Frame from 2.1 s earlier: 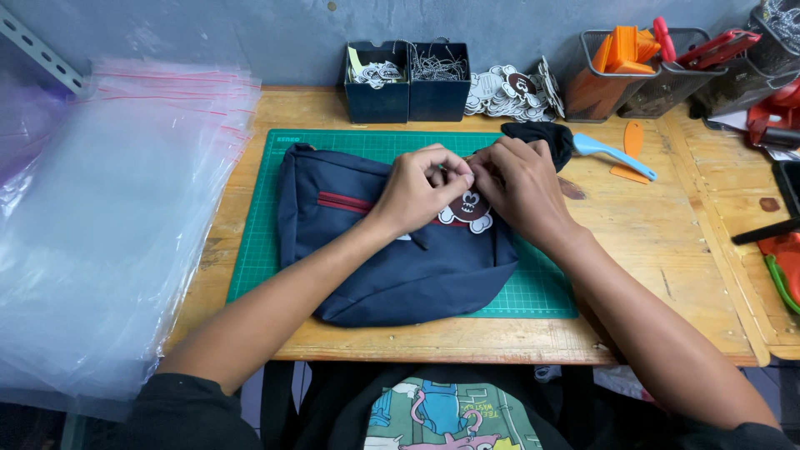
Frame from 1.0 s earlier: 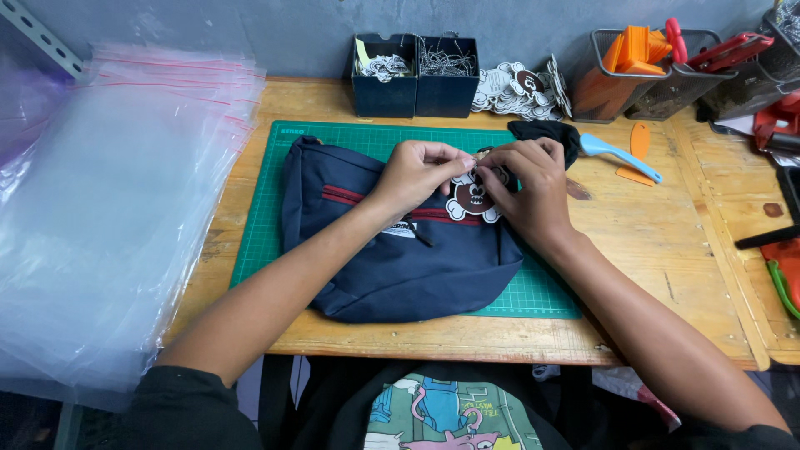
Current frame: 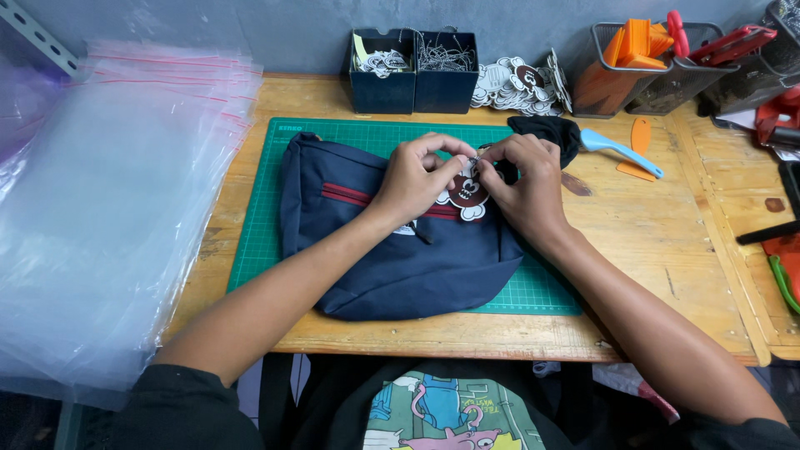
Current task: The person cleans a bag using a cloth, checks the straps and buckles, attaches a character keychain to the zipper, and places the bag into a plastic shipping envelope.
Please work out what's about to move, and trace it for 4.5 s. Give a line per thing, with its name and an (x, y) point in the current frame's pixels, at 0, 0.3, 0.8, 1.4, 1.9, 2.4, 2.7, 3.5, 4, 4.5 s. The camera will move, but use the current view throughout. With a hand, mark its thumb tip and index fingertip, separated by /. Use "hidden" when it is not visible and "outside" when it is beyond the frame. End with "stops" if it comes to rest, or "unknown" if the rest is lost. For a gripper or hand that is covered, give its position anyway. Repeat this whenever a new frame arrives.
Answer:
skull and crossbones character tag: (468, 191) (468, 194) (469, 195) (468, 196) (468, 195) (469, 194) (471, 195) (473, 218) (468, 205) (468, 205)
left hand: (463, 160)/(473, 149) (463, 163)/(475, 154) (470, 168)/(478, 155) (471, 168)/(476, 148) (461, 153)/(464, 144) (463, 155)/(467, 148) (462, 149)/(466, 150) (434, 174)/(440, 149) (438, 177)/(443, 161) (428, 172)/(431, 156)
right hand: (479, 162)/(483, 166) (482, 164)/(485, 167) (479, 162)/(483, 168) (478, 163)/(482, 168) (476, 167)/(481, 169) (477, 164)/(482, 167) (478, 169)/(478, 162) (480, 194)/(471, 172) (484, 172)/(470, 162) (490, 172)/(474, 157)

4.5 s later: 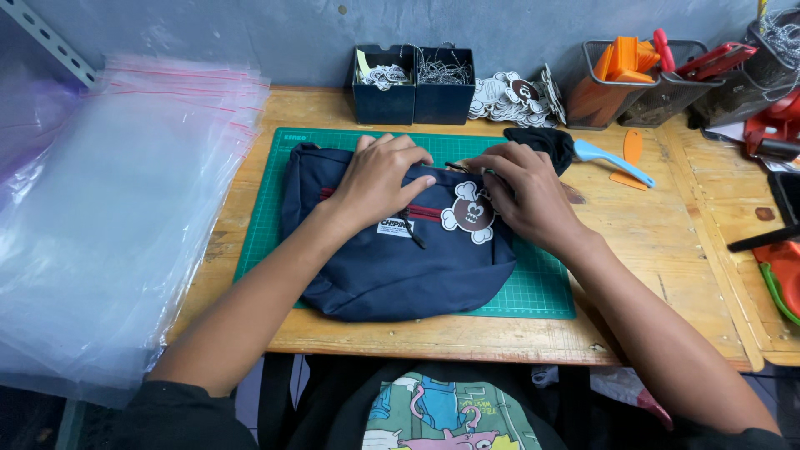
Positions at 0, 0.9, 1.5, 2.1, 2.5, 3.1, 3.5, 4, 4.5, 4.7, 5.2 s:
navy bag with red zipper: (396, 239) (391, 243) (391, 243) (391, 243) (391, 243) (391, 243) (391, 243) (398, 235) (413, 230) (412, 233) (406, 230)
clear plastic zip bag: hidden hidden (117, 203) (156, 170) (186, 188) (156, 201) (138, 188) (103, 194) (153, 203) (151, 195) (172, 201)
left hand: (427, 180)/(430, 164) (316, 153)/(318, 160) (192, 180)/(209, 177) (235, 160)/(244, 169) (312, 178)/(287, 165) (269, 160)/(249, 141) (194, 139)/(201, 135) (208, 148)/(197, 124) (268, 178)/(284, 166) (257, 178)/(278, 157) (265, 221)/(314, 201)
right hand: (487, 180)/(471, 165) (380, 179)/(378, 167) (270, 117)/(235, 97) (347, 124)/(351, 89) (306, 170)/(322, 123) (277, 143)/(278, 144) (313, 154)/(320, 148) (348, 178)/(368, 182) (358, 185)/(373, 191) (355, 187)/(370, 193) (345, 170)/(349, 162)

